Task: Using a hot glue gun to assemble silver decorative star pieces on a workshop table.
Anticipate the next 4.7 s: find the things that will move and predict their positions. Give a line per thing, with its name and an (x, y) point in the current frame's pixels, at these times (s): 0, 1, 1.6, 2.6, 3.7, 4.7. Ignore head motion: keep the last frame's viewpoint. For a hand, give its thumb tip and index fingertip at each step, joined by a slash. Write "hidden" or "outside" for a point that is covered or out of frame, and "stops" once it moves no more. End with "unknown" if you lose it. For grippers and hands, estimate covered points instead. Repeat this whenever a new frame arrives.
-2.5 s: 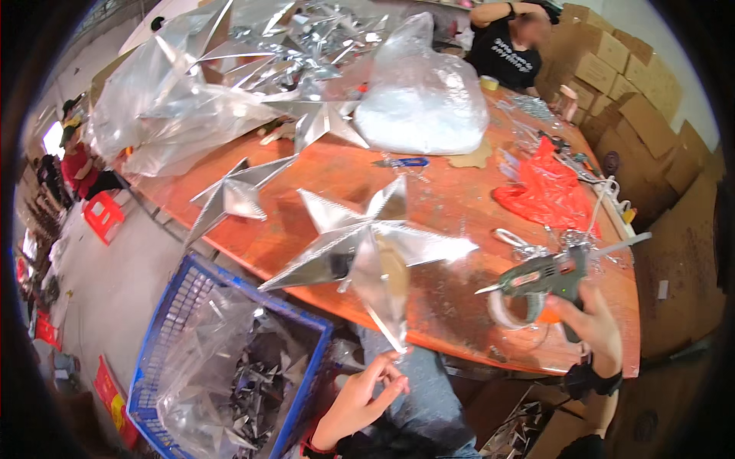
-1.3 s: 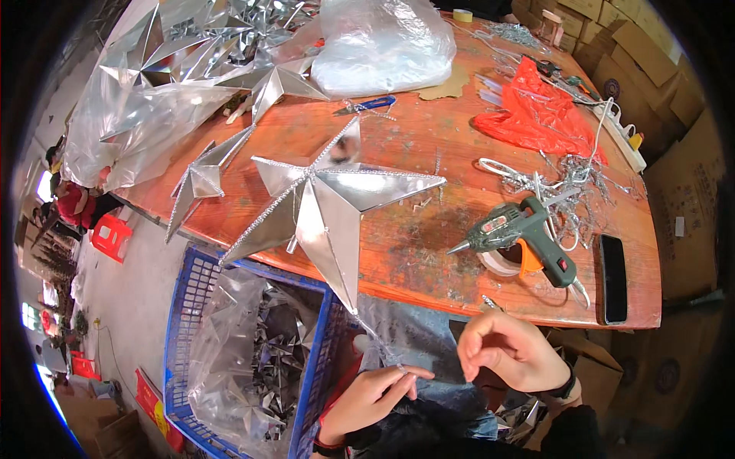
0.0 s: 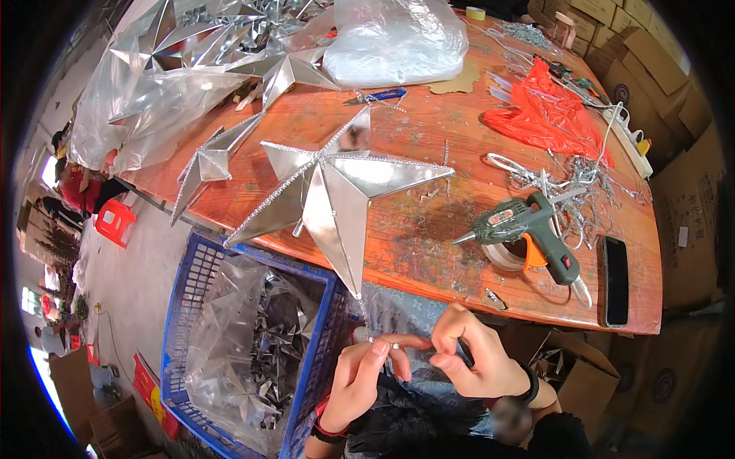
silver beaded trim strand: (365, 319) (369, 320) (366, 317) (366, 317) (362, 322) (361, 221)
left hand: (378, 336)/(412, 346) (382, 345)/(409, 374) (379, 388)/(376, 367) (316, 355)/(320, 357) (258, 341)/(259, 354) (273, 289)/(267, 266)
right hand: (425, 361)/(444, 353) (407, 369)/(401, 353) (417, 372)/(411, 362) (424, 381)/(424, 372) (498, 278)/(485, 270) (326, 150)/(331, 144)

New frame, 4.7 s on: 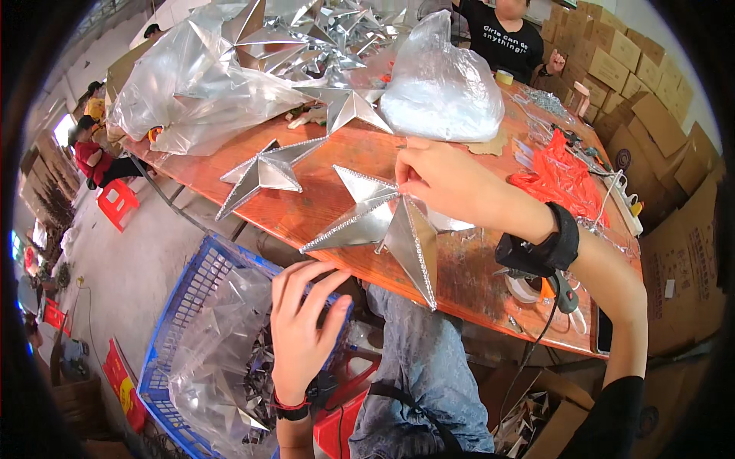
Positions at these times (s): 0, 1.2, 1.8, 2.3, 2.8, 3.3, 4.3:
left hand: (343, 296)/(345, 275) (396, 243)/(400, 221) (399, 241)/(402, 218) (399, 241)/(403, 218) (397, 243)/(403, 216) (367, 266)/(349, 200) (355, 240)/(346, 212)
right hand: (408, 187)/(411, 182) (407, 186)/(412, 179) (412, 187)/(419, 184) (411, 184)/(418, 180) (413, 183)/(418, 177) (490, 443)/(501, 435) (449, 417)/(444, 415)

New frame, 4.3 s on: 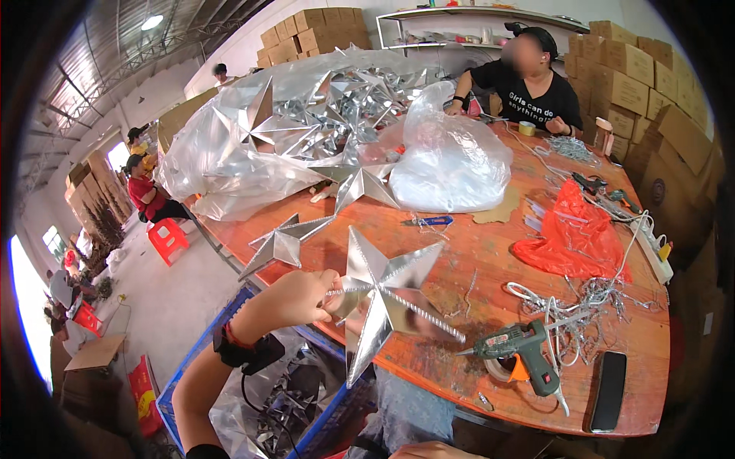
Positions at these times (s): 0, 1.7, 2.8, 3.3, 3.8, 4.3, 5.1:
silver star with beaded trim: (377, 286) (375, 281) (367, 294) (340, 312) (277, 363) outside outside
left hand: (337, 312)/(333, 288) (337, 322)/(342, 283) (345, 309)/(339, 290) (327, 338)/(326, 308) (288, 378)/(282, 346) (415, 455)/(439, 428) outside/(523, 453)
right hand: outside (417, 449)/(418, 447) (405, 454)/(405, 450) outside (438, 452)/(439, 441) outside outside

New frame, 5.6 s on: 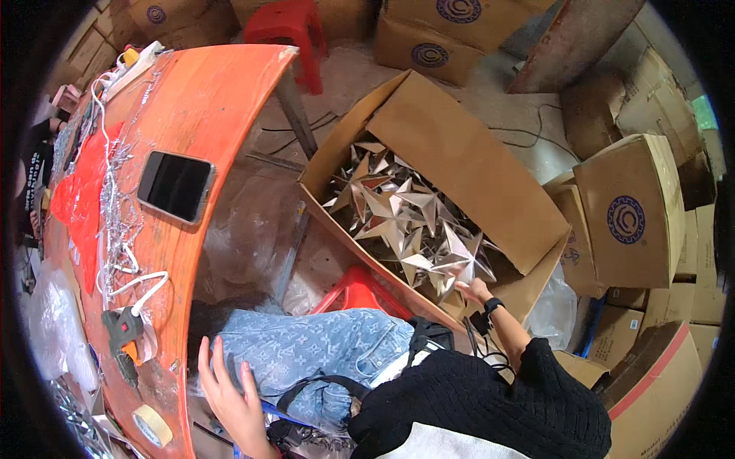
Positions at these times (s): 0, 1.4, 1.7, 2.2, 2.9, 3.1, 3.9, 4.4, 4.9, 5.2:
silver star with beaded trim: outside outside outside outside outside outside hidden outside (195, 413) (255, 280)
left hand: (241, 366)/(217, 337) outside outside outside outside outside outside (215, 443)/outside (226, 410)/(197, 428) (251, 415)/(174, 413)
right hand: (459, 285)/(466, 284) (296, 264)/(297, 256) (302, 276)/(304, 266) (304, 288)/(303, 278) (304, 287)/(302, 280) (308, 285)/(303, 276) (241, 401)/(236, 399) outside/(185, 428) (217, 390)/(187, 371) (251, 317)/(220, 280)

